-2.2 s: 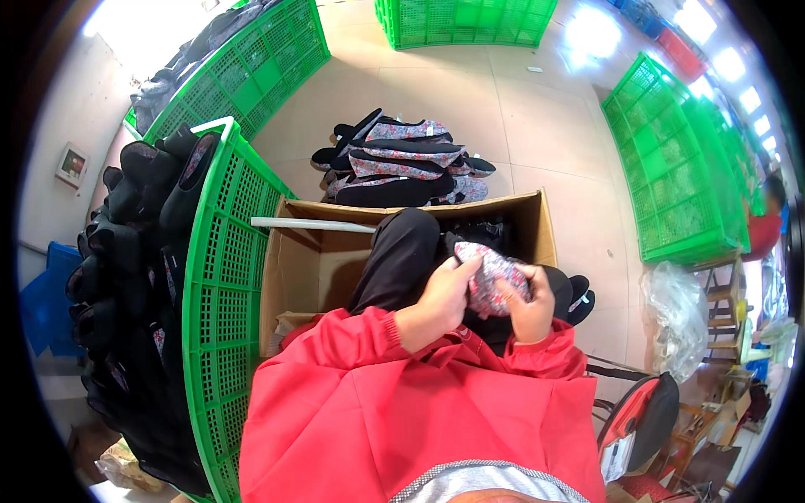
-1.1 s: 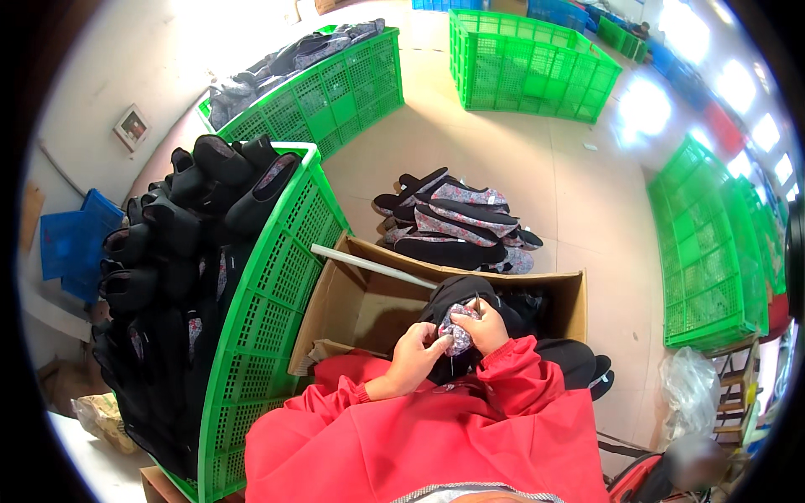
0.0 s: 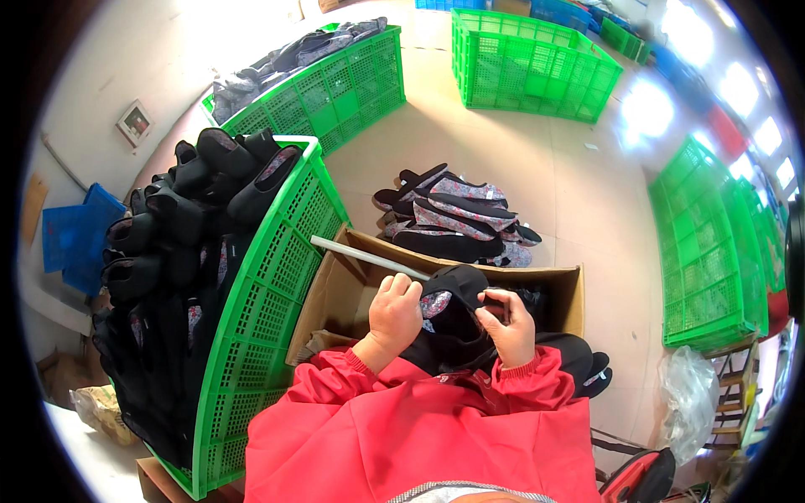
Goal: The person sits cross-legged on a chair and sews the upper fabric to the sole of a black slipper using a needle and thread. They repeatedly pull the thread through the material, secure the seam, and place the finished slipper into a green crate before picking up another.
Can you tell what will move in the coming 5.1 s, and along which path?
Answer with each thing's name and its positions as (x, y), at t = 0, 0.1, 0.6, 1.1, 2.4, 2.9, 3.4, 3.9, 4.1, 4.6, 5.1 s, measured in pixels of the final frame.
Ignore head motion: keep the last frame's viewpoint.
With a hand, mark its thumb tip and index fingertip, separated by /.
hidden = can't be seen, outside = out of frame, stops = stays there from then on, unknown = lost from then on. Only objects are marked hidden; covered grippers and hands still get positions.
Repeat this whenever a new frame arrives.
black slipper with floral lining: (449, 314) (457, 315) (454, 327) (451, 308) (440, 327) (448, 312) (404, 305) (147, 147) (181, 180) hidden hidden
small dark thread snips: (496, 308) (494, 311) (485, 322) (479, 305) (479, 319) (510, 312) (544, 304) (530, 332) (527, 339) (514, 352) (509, 348)
left hand: (413, 300)/(416, 297) (423, 302)/(429, 294) (445, 321)/(448, 305) (446, 278)/(442, 277) (421, 281)/(413, 245) (402, 269)/(399, 260) (352, 286)/(361, 274) (164, 154)/(154, 156) (194, 183)/(187, 184) (312, 165)/(309, 150) (462, 221)/(465, 201)
right hand: (482, 311)/(487, 295) (471, 326)/(486, 308) (464, 322)/(476, 319) (460, 309)/(470, 306) (473, 327)/(475, 317) (514, 316)/(513, 314) (540, 295)/(537, 284) (528, 319)/(527, 314) (523, 333)/(522, 326) (504, 348)/(498, 339) (498, 345)/(493, 337)

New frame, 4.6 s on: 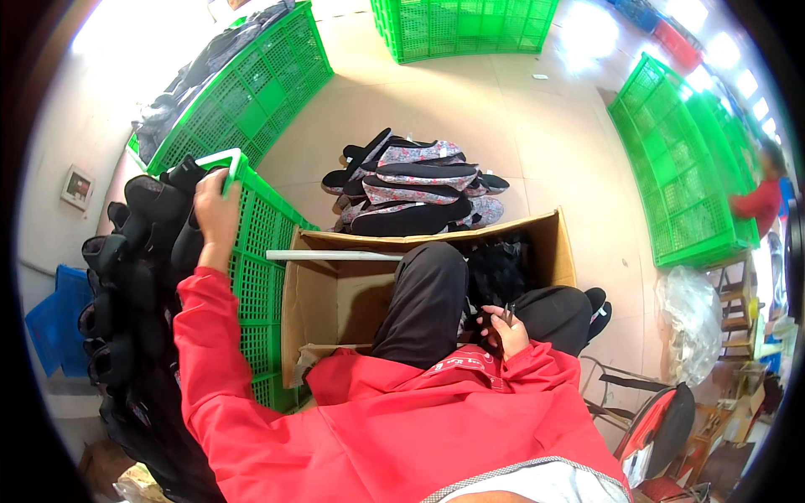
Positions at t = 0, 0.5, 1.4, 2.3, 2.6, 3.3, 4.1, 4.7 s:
black slipper with floral lining: (410, 191) (410, 191) (412, 211) (401, 342) stops
small dark thread snips: (506, 317) (500, 315) (505, 313) (487, 336) (490, 329) (492, 331) (496, 331) (512, 319)
left hand: (234, 185)/(227, 170) (414, 190)/(412, 167) (402, 211)/(407, 193) (461, 332)/(465, 326) (456, 321)/(456, 320) (453, 315)/(450, 314) (457, 308)/(445, 319) (466, 346)/(462, 336)
right hand: (494, 315)/(486, 307) (488, 314)/(480, 307) (492, 314)/(487, 304) (466, 345)/(461, 326) (480, 331)/(464, 325) (481, 333)/(479, 324) (480, 335)/(482, 336) (497, 320)/(496, 321)

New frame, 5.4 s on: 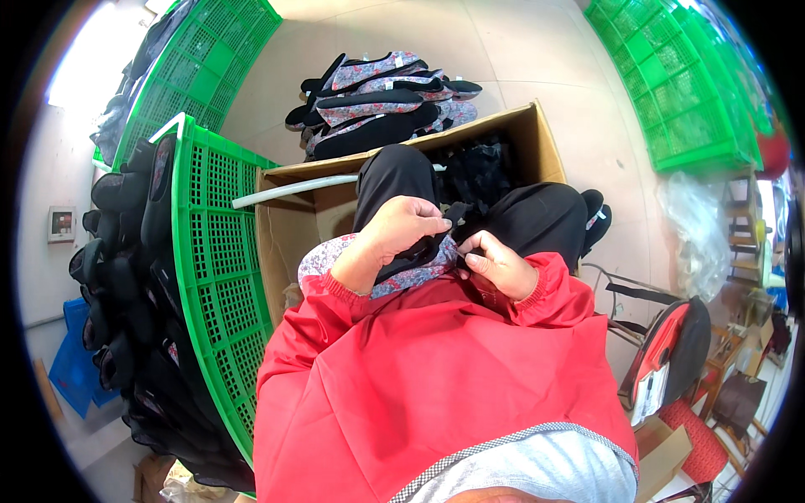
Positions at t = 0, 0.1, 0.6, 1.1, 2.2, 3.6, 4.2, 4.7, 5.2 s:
small dark thread snips: (468, 255) (466, 254) (455, 242) (454, 242) (458, 239) (446, 256) (449, 258) (451, 256) (444, 257)
left hand: (445, 225)/(440, 231) (449, 223)/(443, 229) (455, 224)/(450, 231) (454, 221)/(451, 227) (428, 198)/(429, 195) (422, 257)/(419, 256) (425, 266)/(419, 269) (432, 262)/(426, 259) (424, 259)/(421, 266)
right hand: (470, 251)/(460, 248) (467, 251)/(459, 249) (460, 240)/(459, 250) (460, 238)/(460, 247) (469, 240)/(461, 246) (453, 252)/(452, 260) (454, 255)/(455, 263) (455, 253)/(459, 260) (449, 255)/(451, 264)

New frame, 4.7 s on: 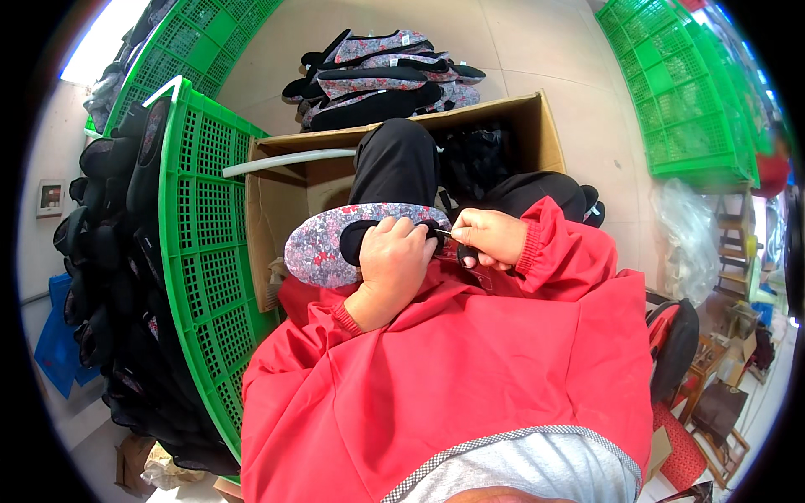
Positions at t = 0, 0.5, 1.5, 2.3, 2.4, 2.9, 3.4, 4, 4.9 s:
black slipper with floral lining: (366, 241) (367, 240) (368, 241) (369, 240) (369, 240) (369, 238) (366, 237) (376, 232) (382, 230)
small dark thread snips: (450, 235) (443, 235) (456, 233) (457, 232) (455, 233) (470, 226) (463, 207) hidden hidden
left hand: (430, 240)/(424, 236) (422, 236)/(418, 242) (431, 248)/(427, 223) (434, 247)/(429, 214) (434, 247)/(427, 213) (434, 244)/(424, 212) (433, 233)/(427, 218) (433, 235)/(437, 219) (441, 221)/(437, 207)
right hand: (454, 232)/(457, 240) (449, 233)/(450, 243) (461, 230)/(462, 238) (461, 229)/(459, 236) (459, 233)/(457, 238) (457, 232)/(460, 219) (443, 204)/(447, 204) (473, 225)/(473, 218) (460, 225)/(452, 220)

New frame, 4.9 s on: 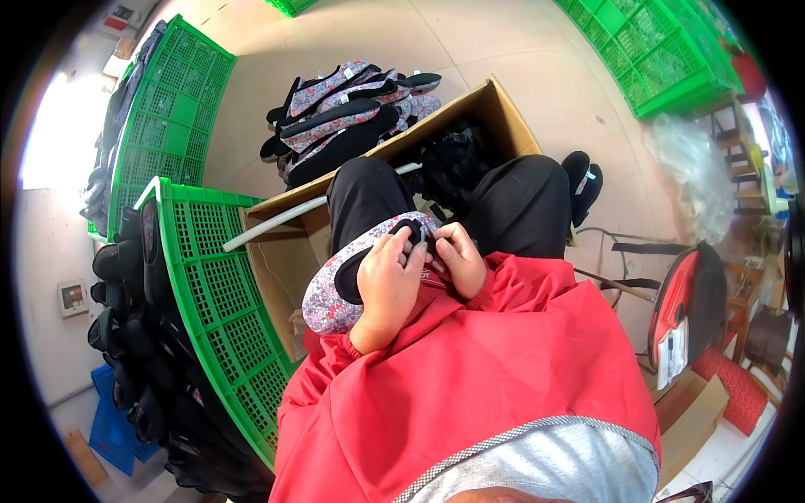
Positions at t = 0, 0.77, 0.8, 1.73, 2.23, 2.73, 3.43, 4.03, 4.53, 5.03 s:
black slipper with floral lining: (366, 270) (366, 267) (367, 267) (366, 268) (365, 268) (363, 265) (392, 248) (395, 254) (398, 292) (397, 280)
small dark thread snips: hidden hidden hidden hidden hidden (429, 230) (447, 202) (434, 208) (408, 221) (380, 217)
left hand: (416, 246)/(410, 235) (409, 243)/(406, 230) (409, 243)/(406, 229) (411, 244)/(408, 230) (412, 246)/(408, 232) (403, 264)/(397, 233) (400, 223)/(395, 178) (366, 237)/(367, 202) (375, 279)/(389, 276) (380, 289)/(403, 255)
right hand: (439, 243)/(432, 239) (424, 240)/(427, 236) (423, 239)/(427, 236) (426, 236)/(429, 238) (429, 235)/(432, 235) (402, 244)/(425, 217) (429, 226)/(429, 181) (422, 220)/(403, 195) (419, 254)/(410, 254) (380, 248)/(369, 237)

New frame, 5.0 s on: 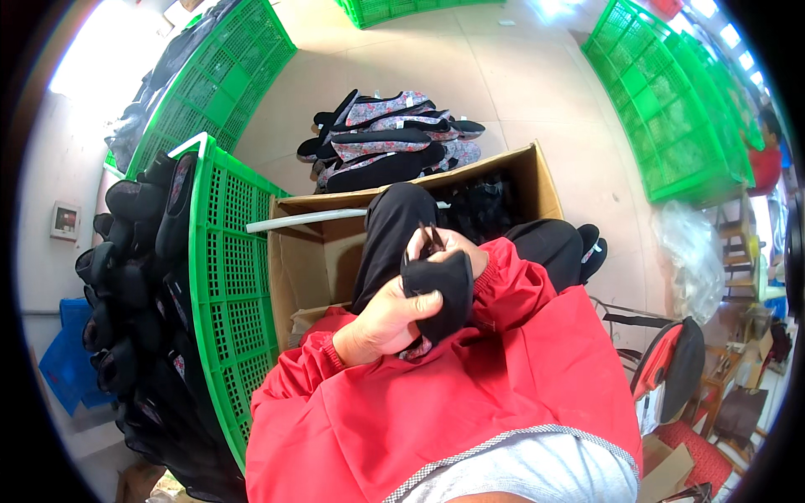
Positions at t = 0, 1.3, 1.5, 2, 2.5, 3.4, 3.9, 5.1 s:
black slipper with floral lining: (438, 297) (418, 264) (418, 262) (416, 260) (416, 260) (414, 265) (422, 264) (367, 246)
small dark thread snips: (431, 239) (459, 261) (459, 263) (458, 265) (460, 262) (460, 269) (460, 265) (457, 238)
left hand: (430, 299)/(451, 276) (408, 251)/(405, 230) (397, 259)/(396, 244) (408, 237)/(406, 229) (395, 226)/(391, 224) (379, 266)/(383, 253) (412, 270)/(405, 262) (339, 235)/(343, 234)
right hand: (424, 266)/(416, 254) (444, 269)/(457, 271) (444, 270)/(456, 272) (442, 268)/(454, 270) (441, 268)/(455, 267) (440, 283)/(452, 268) (439, 278)/(443, 264) (440, 247)/(437, 243)

